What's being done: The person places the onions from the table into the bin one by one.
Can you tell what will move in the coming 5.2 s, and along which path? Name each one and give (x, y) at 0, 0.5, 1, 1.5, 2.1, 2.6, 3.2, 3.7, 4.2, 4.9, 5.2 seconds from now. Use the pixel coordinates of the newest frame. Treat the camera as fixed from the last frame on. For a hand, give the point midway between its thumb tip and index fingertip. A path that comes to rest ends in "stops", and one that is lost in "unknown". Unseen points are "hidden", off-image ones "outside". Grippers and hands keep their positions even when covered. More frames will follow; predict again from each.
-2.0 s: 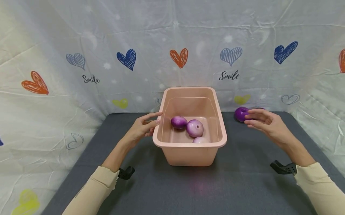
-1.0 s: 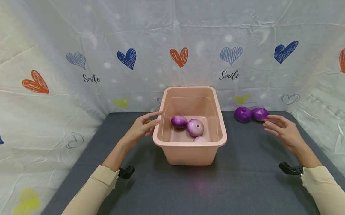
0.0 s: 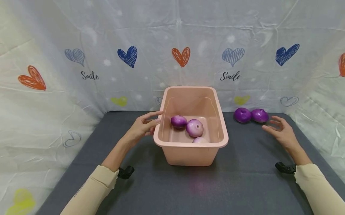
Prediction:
purple onion: (259, 116) (259, 116) (259, 116) (259, 116) (258, 116) (259, 117) (264, 117) (265, 116) (264, 114) (255, 111) (251, 111)
right hand: (254, 120) (255, 118) (251, 116) (246, 115) (245, 115) (246, 116) (252, 115) (254, 115) (254, 114) (247, 112) (242, 111)

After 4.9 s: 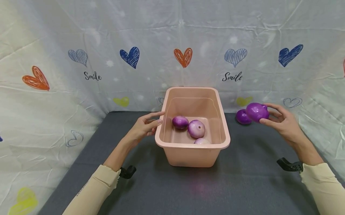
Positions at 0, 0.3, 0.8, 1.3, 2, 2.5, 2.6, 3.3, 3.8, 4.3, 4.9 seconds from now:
purple onion: (257, 112) (253, 112) (241, 108) (230, 105) (215, 108) (205, 140) stops
right hand: (249, 113) (245, 111) (233, 108) (221, 104) (207, 107) (206, 107) (208, 108) (222, 111) (230, 115) (240, 117) (244, 117)

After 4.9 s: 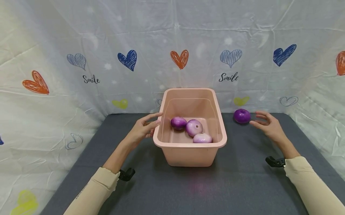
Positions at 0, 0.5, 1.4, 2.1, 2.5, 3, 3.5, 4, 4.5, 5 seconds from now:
purple onion: (242, 116) (242, 116) (242, 116) (245, 117) (248, 117) (250, 118) (253, 118) (249, 110) (241, 103) (230, 100)
right hand: (241, 116) (237, 116) (229, 114) (231, 115) (236, 115) (238, 116) (241, 116) (239, 109) (230, 101) (219, 99)

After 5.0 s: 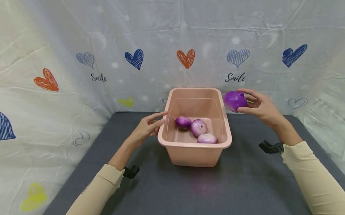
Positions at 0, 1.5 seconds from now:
purple onion: (236, 101) (182, 133)
right hand: (225, 99) (215, 102)

